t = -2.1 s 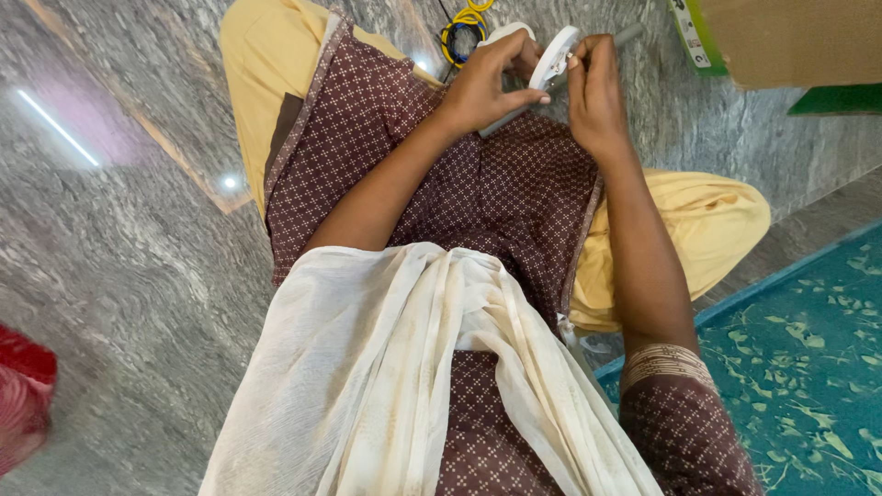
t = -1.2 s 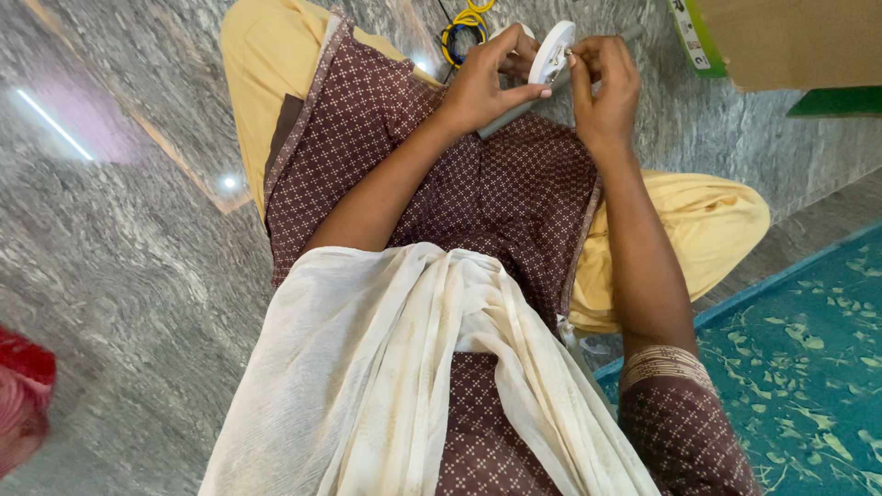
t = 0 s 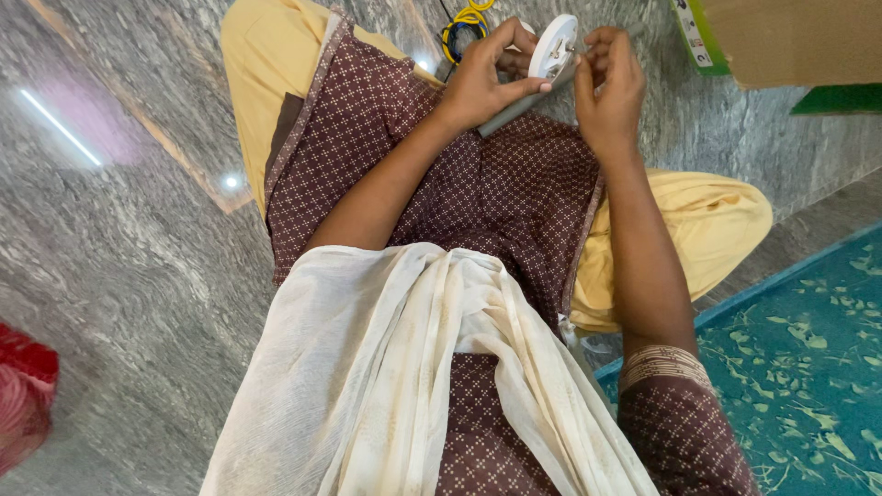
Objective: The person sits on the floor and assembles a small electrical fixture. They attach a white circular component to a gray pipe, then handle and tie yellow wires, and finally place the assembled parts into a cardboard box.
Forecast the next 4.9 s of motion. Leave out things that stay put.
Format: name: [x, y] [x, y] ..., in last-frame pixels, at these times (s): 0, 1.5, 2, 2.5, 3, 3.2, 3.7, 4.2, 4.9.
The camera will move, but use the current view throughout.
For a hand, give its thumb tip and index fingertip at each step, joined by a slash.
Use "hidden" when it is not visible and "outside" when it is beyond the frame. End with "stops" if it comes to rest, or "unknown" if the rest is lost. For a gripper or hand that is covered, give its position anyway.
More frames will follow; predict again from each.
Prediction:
white round plate with metal terminals: [554, 48] [551, 38] [555, 37] [555, 48] [554, 53] [554, 52] [559, 62] [557, 62] [555, 71]
left hand: [549, 86]/[531, 54] [542, 72]/[527, 39] [549, 77]/[530, 53] [545, 89]/[534, 61] [544, 93]/[534, 65] [543, 92]/[531, 66] [547, 103]/[535, 76] [544, 103]/[534, 77] [539, 106]/[530, 83]
right hand: [581, 57]/[589, 42] [561, 68]/[564, 62] [563, 68]/[570, 61] [564, 66]/[570, 61] [560, 70]/[568, 69] [587, 55]/[591, 51] [582, 58]/[584, 60] [579, 57]/[580, 56] [580, 73]/[586, 63]

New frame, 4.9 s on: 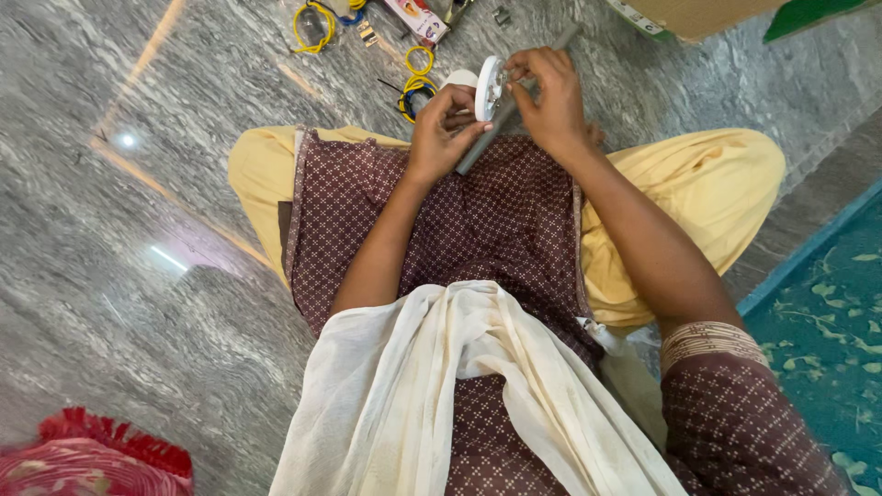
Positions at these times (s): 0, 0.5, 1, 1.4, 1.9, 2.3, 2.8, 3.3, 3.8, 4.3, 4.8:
white round plate with metal terminals: [489, 90] [490, 90] [490, 88] [489, 88] [489, 87] [490, 89] [492, 89] [492, 91] [486, 85] [353, 50] [385, 48]
left hand: [490, 124]/[472, 108] [490, 125]/[472, 109] [490, 124]/[474, 109] [490, 123]/[472, 109] [489, 124]/[473, 107] [490, 124]/[474, 107] [491, 125]/[477, 107] [491, 128]/[479, 110] [486, 119]/[468, 103] [348, 70]/[337, 67] [377, 67]/[371, 67]
right hand: [512, 81]/[513, 71] [513, 81]/[518, 66] [513, 72]/[515, 71] [513, 71]/[514, 73] [511, 79]/[509, 76] [509, 79]/[509, 75] [512, 79]/[511, 81] [515, 78]/[514, 84] [520, 81]/[516, 74] [500, 101]/[498, 73] [479, 46]/[471, 26]

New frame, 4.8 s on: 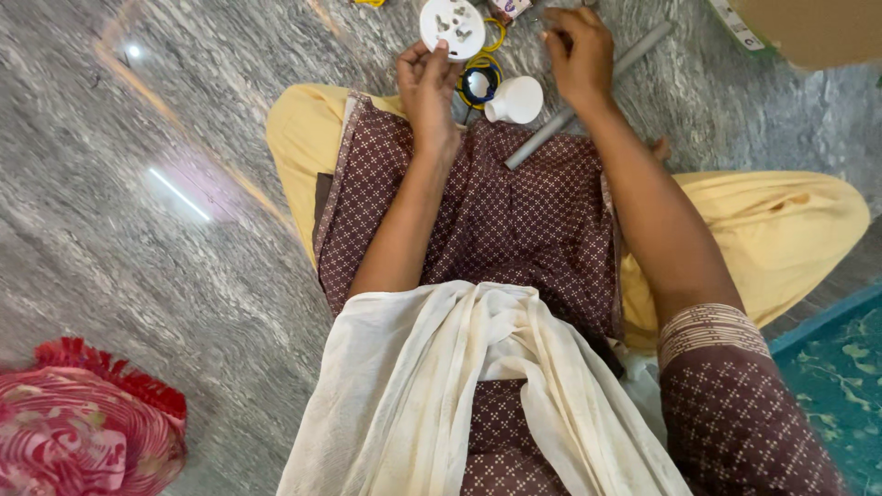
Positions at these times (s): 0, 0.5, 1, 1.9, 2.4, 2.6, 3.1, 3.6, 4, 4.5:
white round plate with metal terminals: [452, 28] [481, 21] [544, 58] [559, 68] [560, 73] [562, 75] [563, 75] [562, 67] stops
left hand: [441, 47]/[433, 45] [465, 45]/[454, 34] [525, 87]/[512, 69] [531, 103]/[515, 80] [537, 114]/[523, 103] [542, 119]/[526, 106] [547, 118]/[531, 106] [542, 107]/[528, 92] stops
right hand: [551, 38]/[548, 14] [539, 41]/[537, 35] [604, 73]/[604, 66] [597, 68]/[595, 64] [590, 64]/[594, 66] [590, 62]/[593, 64] [591, 57]/[590, 83] [603, 45]/[585, 61] [594, 48]/[580, 76] [595, 52]/[586, 71]

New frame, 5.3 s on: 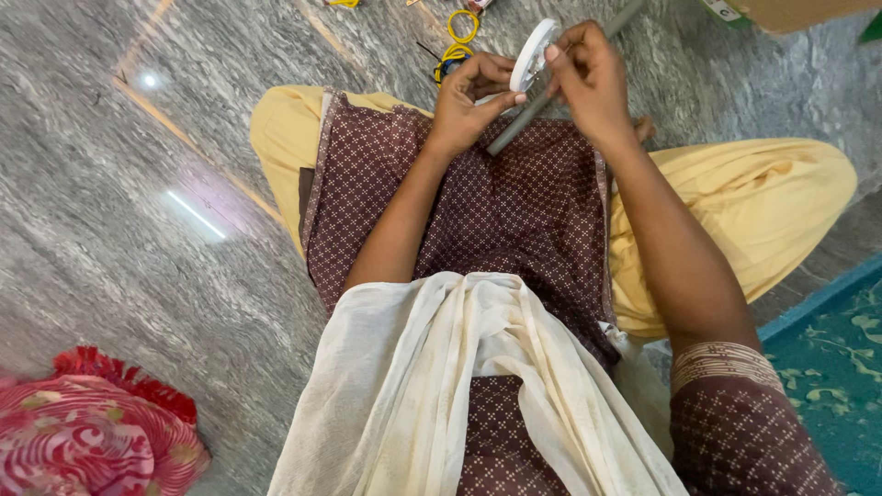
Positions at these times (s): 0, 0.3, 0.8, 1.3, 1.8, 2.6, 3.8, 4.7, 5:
white round plate with metal terminals: [535, 55] [534, 53] [537, 59] [535, 55] [535, 55] [537, 50] outside hidden hidden
white round junction box: [492, 98] [492, 98] [492, 98] [492, 98] [492, 98] [492, 98] [492, 98] [511, 68] [510, 71]
left hand: [521, 98]/[505, 82] [521, 95]/[504, 81] [521, 99]/[505, 86] [520, 96]/[504, 81] [520, 95]/[502, 82] [523, 90]/[507, 78] [537, 68]/[503, 18] [515, 93]/[512, 42] [515, 96]/[515, 37]
right hand: [556, 54]/[558, 64] [563, 44]/[562, 53] [568, 34]/[565, 46] [561, 44]/[563, 46] [566, 35]/[557, 57] [563, 36]/[559, 60] [643, 15]/outside [619, 19]/outside [576, 38]/[582, 14]

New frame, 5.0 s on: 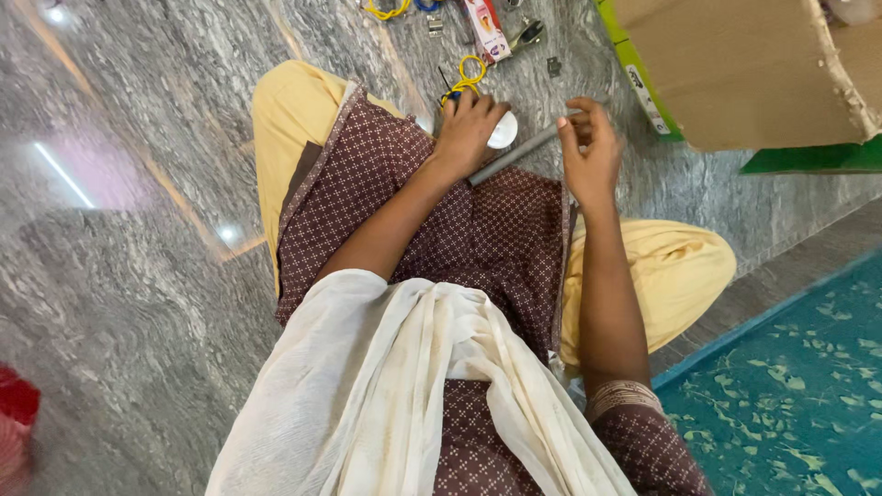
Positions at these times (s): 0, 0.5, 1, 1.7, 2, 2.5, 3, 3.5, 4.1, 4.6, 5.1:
white round junction box: [502, 130] [519, 101] [537, 108] [520, 107] [521, 100] [557, 91] [539, 100] outside hidden hidden hidden
yellow, blue and black wire coil: [456, 96] [456, 96] [456, 96] [456, 96] [456, 96] [470, 102] [471, 41] [412, 46] [487, 73] [546, 124] [558, 126]
left hand: [494, 152]/[507, 105] [520, 137]/[513, 76] [514, 126]/[524, 81] [506, 95]/[510, 87] [497, 84]/[506, 82] [447, 120]/[465, 73] [476, 53]/[460, 37] [410, 53]/[428, 53] [473, 70]/[489, 73] [518, 103]/[513, 110] [382, 34]/[384, 17]
right hand: [563, 120]/[571, 104] [527, 124]/[541, 94] [526, 133]/[549, 85] [522, 133]/[539, 89] [527, 122]/[545, 94] [558, 106]/[578, 87] [560, 109]/[558, 101] outside [523, 119]/[536, 90] [551, 124]/[563, 97] [557, 124]/[568, 104]

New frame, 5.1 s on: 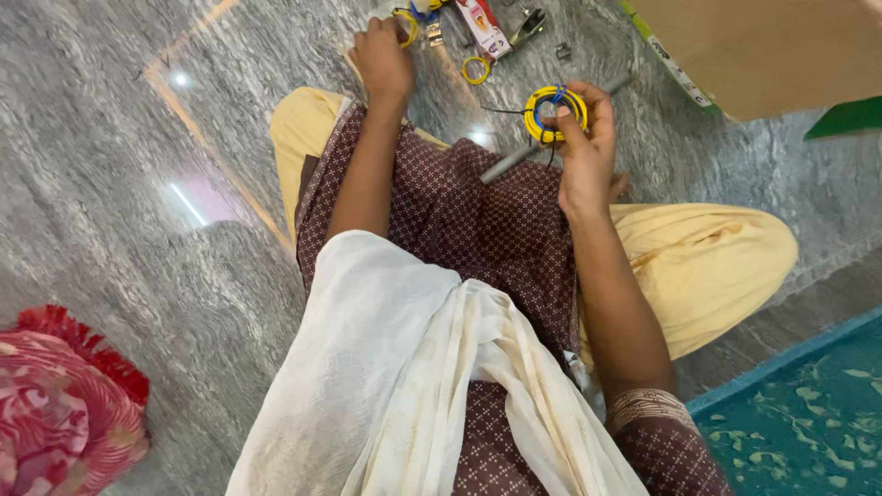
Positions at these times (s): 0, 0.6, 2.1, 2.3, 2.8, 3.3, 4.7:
yellow, blue and black wire coil: [555, 114] [548, 125] [540, 128] [535, 133] [527, 143] [527, 139] [534, 122]
knotted yellow wire loop: [404, 28] [471, 76] [529, 96] [521, 101] [508, 89] [503, 95] [509, 85]
left hand: [395, 45]/[396, 29] [453, 66]/[459, 62] [516, 119]/[525, 102] [517, 122]/[518, 113] [510, 111]/[505, 95] stops
right hand: [563, 111]/[575, 87] [551, 126]/[543, 107] [545, 108]/[545, 101] [535, 110]/[540, 98] [518, 120]/[523, 111] [518, 116]/[524, 109] [522, 111]/[529, 99]

